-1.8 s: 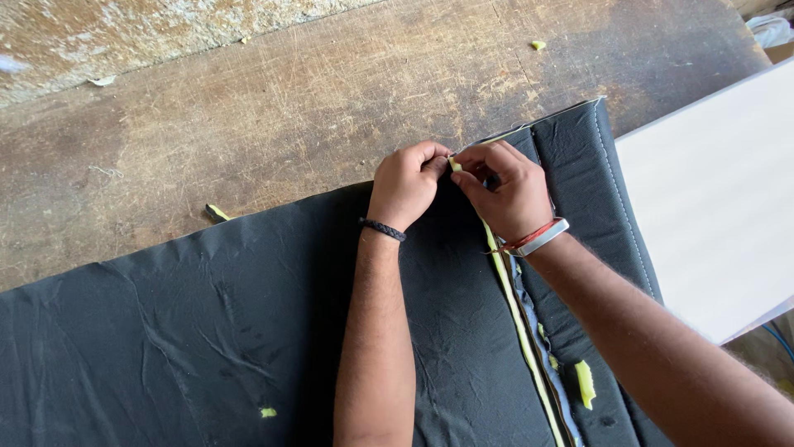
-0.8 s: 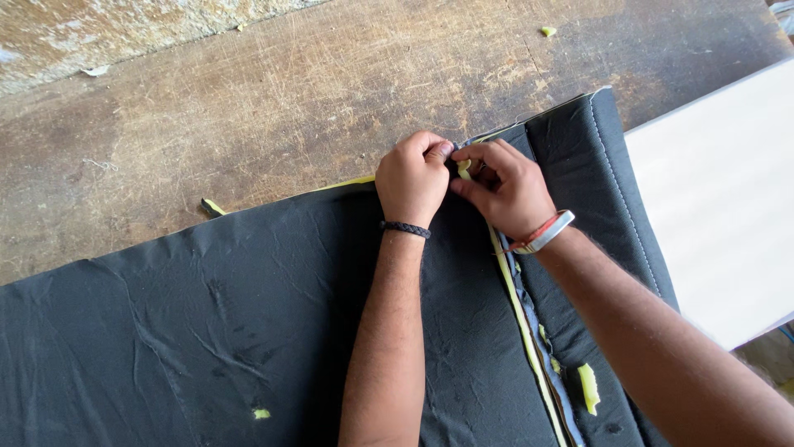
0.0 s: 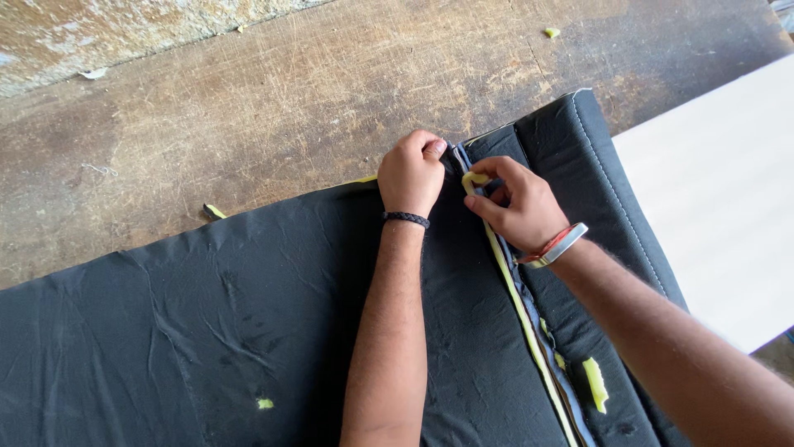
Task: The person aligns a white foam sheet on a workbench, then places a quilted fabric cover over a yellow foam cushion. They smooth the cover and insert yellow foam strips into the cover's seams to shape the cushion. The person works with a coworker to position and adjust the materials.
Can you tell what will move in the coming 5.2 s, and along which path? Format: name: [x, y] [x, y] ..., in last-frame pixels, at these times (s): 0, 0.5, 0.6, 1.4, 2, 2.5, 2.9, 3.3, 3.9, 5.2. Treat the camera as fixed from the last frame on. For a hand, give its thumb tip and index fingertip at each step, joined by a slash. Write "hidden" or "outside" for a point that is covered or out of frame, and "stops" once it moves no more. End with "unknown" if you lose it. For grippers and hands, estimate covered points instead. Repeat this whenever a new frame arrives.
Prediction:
black-backed quilted fabric cover: [329, 335] [330, 340] [331, 340] [327, 342] [336, 348] [335, 353] [335, 351] [337, 357] [339, 363] [346, 341]
long thin yellow foam strip: [520, 308] [523, 316] [524, 319] [527, 325] [540, 347] [542, 352] [550, 376] [554, 384] [565, 410] [517, 379]
left hand: [442, 139]/[438, 143] [455, 144]/[444, 152] [455, 144]/[444, 152] [451, 143]/[441, 152] [451, 143]/[441, 150] [455, 144]/[445, 150] [450, 147]/[441, 152] [465, 152]/[448, 151] [473, 175]/[455, 155] [465, 291]/[467, 255]
right hand: [469, 202]/[477, 177] [467, 186]/[472, 182] [467, 189]/[477, 188] [473, 221]/[480, 196] [489, 239]/[492, 229] [483, 239]/[501, 232] [508, 269]/[503, 259] [502, 266]/[504, 255] [516, 306]/[519, 284] [484, 284]/[485, 275]

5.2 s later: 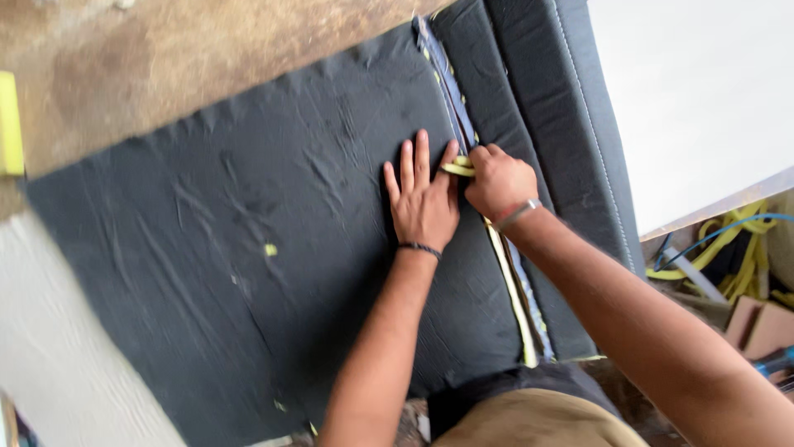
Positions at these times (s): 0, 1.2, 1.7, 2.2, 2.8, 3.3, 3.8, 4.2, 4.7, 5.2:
long thin yellow foam strip: [504, 263] [505, 276] [507, 293] [504, 284] [510, 295] [522, 326] [491, 243] [508, 293] [492, 239] [486, 236]
left hand: [453, 179]/[453, 141] [440, 173]/[448, 140] [441, 173]/[448, 141] [441, 170]/[448, 139] [445, 179]/[452, 148] [481, 213]/[484, 175] [479, 214]/[484, 181] [475, 215]/[481, 183] [472, 213]/[478, 180] [470, 210]/[477, 178]
right hand: [476, 176]/[478, 168] [478, 203]/[482, 187] [489, 232]/[490, 220] [479, 212]/[482, 200] [516, 287]/[521, 278] [535, 392]/[564, 354] [488, 245]/[498, 236] [525, 328]/[513, 300] [485, 241]/[494, 235] [485, 235]/[493, 235]

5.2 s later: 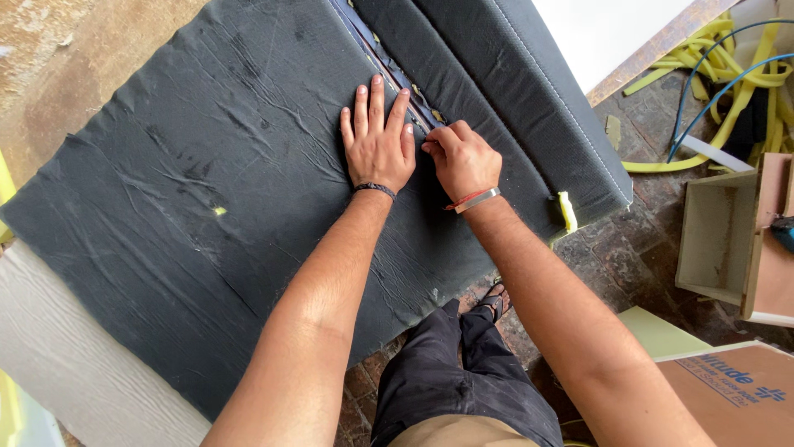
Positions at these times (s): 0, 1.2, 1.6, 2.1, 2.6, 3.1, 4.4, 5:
long thin yellow foam strip: [429, 144] [461, 183] [465, 192] [474, 200] [444, 182] [466, 201] [475, 211] [475, 215]
right hand: [427, 143]/[435, 140] [465, 188]/[468, 182] [455, 188]/[457, 173] [481, 210]/[480, 205] [457, 179]/[464, 175] [478, 214]/[478, 196] [480, 222]/[481, 206] [483, 223]/[492, 216]

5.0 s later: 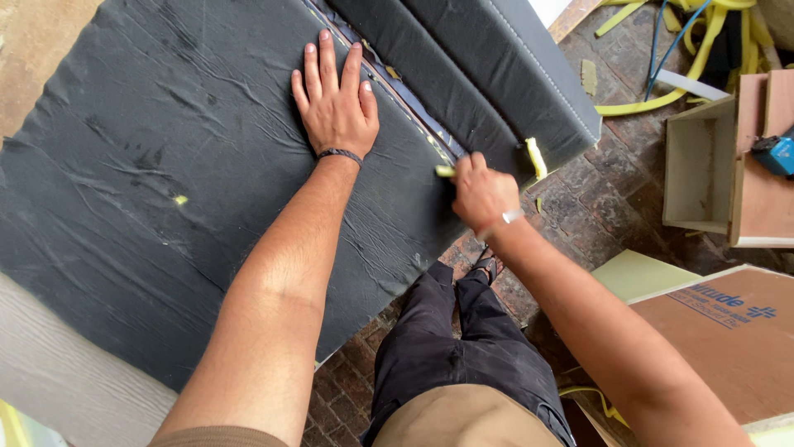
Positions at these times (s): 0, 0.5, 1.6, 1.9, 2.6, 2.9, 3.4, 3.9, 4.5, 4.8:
black-backed quilted fabric cover: [258, 159] [258, 159] [258, 159] [258, 159] [258, 159] [258, 159] [258, 159] [258, 159] [272, 169] [223, 156]
long thin yellow foam strip: [447, 171] [442, 160] [483, 205] [470, 193] [556, 179] hidden hidden hidden hidden hidden
left hand: [364, 83]/[355, 42] [389, 97]/[358, 51] [406, 113]/[377, 66] [406, 113]/[376, 66] [403, 122]/[374, 75] [396, 130]/[366, 84] [394, 123]/[360, 75] [178, 237]/[128, 252] [125, 316]/[127, 366] [41, 274]/[25, 281]
right hand: [457, 180]/[466, 171] [453, 177]/[452, 160] [487, 223]/[495, 193] [472, 196]/[474, 190] [494, 234]/[499, 217] [458, 211]/[462, 210] [556, 198]/[554, 183] [378, 92]/outside [393, 83]/outside [398, 0]/outside

